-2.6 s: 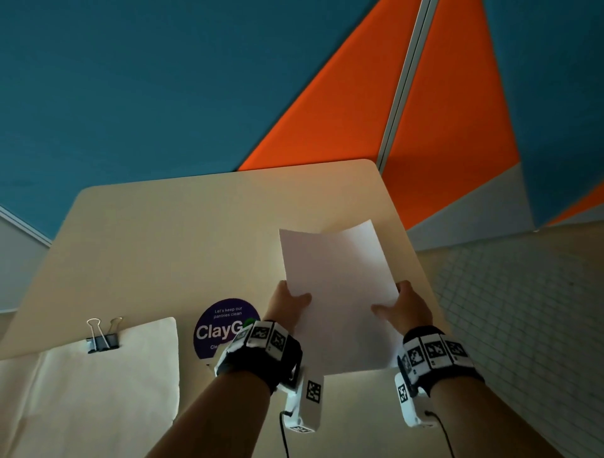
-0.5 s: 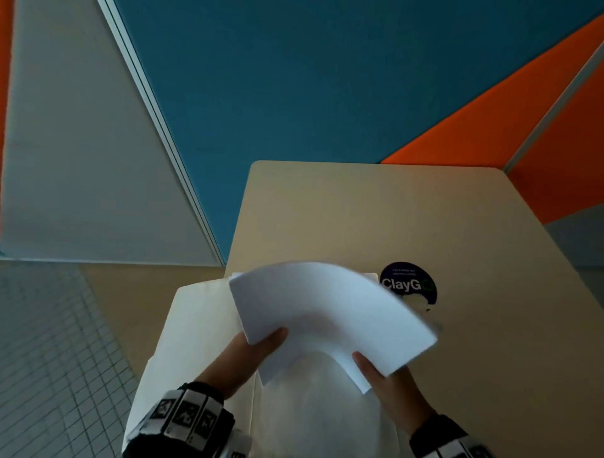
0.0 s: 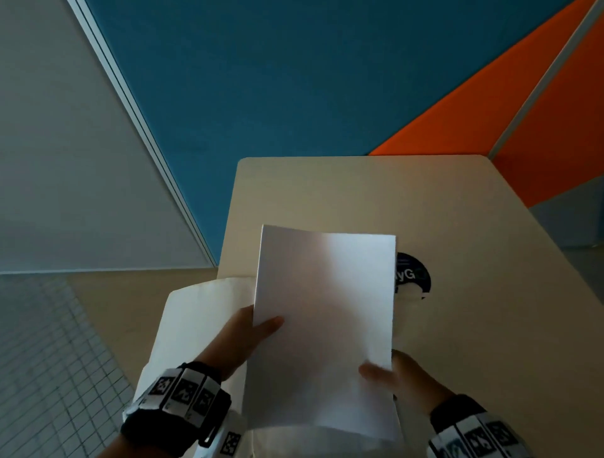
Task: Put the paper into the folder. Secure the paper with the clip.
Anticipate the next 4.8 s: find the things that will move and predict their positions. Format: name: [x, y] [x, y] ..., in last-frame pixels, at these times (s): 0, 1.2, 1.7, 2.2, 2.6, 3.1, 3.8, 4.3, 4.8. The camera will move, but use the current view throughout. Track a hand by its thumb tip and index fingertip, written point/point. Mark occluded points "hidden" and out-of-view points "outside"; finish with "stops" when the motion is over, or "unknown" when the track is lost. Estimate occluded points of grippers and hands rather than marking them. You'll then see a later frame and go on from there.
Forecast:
stack of white paper: [325, 330] [322, 360] [323, 350] [323, 353] [324, 354] [324, 351] [325, 340] stops
left hand: [283, 313]/[289, 309] [270, 310]/[259, 288] [316, 251]/[309, 266] [317, 259]/[313, 255] [316, 253]/[309, 263] stops
right hand: [352, 360]/[359, 368] [360, 345]/[372, 323] [362, 346]/[378, 323] [366, 354]/[379, 331] [366, 355]/[374, 326] [366, 354]/[369, 330] [367, 338]/[361, 312] [366, 336]/[362, 312] [367, 339]/[362, 325]

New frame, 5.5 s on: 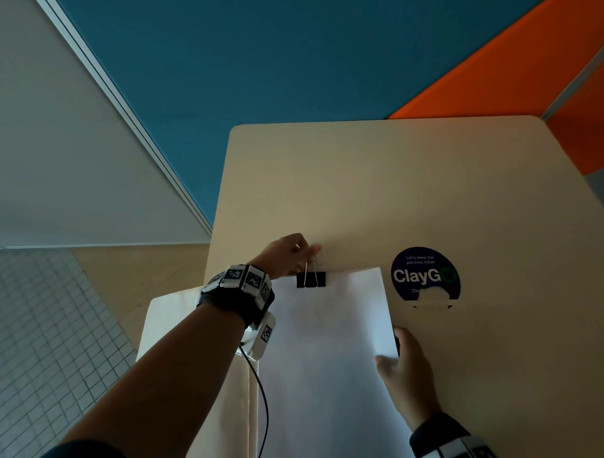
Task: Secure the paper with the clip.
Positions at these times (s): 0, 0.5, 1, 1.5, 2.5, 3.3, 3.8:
cream manila folder: [243, 378] [243, 378] [243, 379] [246, 378] [249, 377] [254, 381] [263, 383]
stack of white paper: [327, 362] [329, 366] [331, 365] [334, 364] [337, 366] [340, 369] [347, 379]
black binder clip: [311, 279] [313, 280] [313, 276] [325, 276] [321, 278] [325, 281] [325, 281]
left hand: [317, 241]/[308, 254] [321, 252]/[319, 258] [314, 253]/[324, 256] [326, 290]/[317, 290] [330, 305]/[327, 281] [290, 294]/[286, 262] [161, 361]/[131, 354]
right hand: [380, 358]/[389, 331] [375, 318]/[395, 296] [368, 308]/[374, 287] [379, 314]/[378, 290] [382, 315]/[382, 292] [386, 316]/[384, 295] [388, 316]/[394, 293]

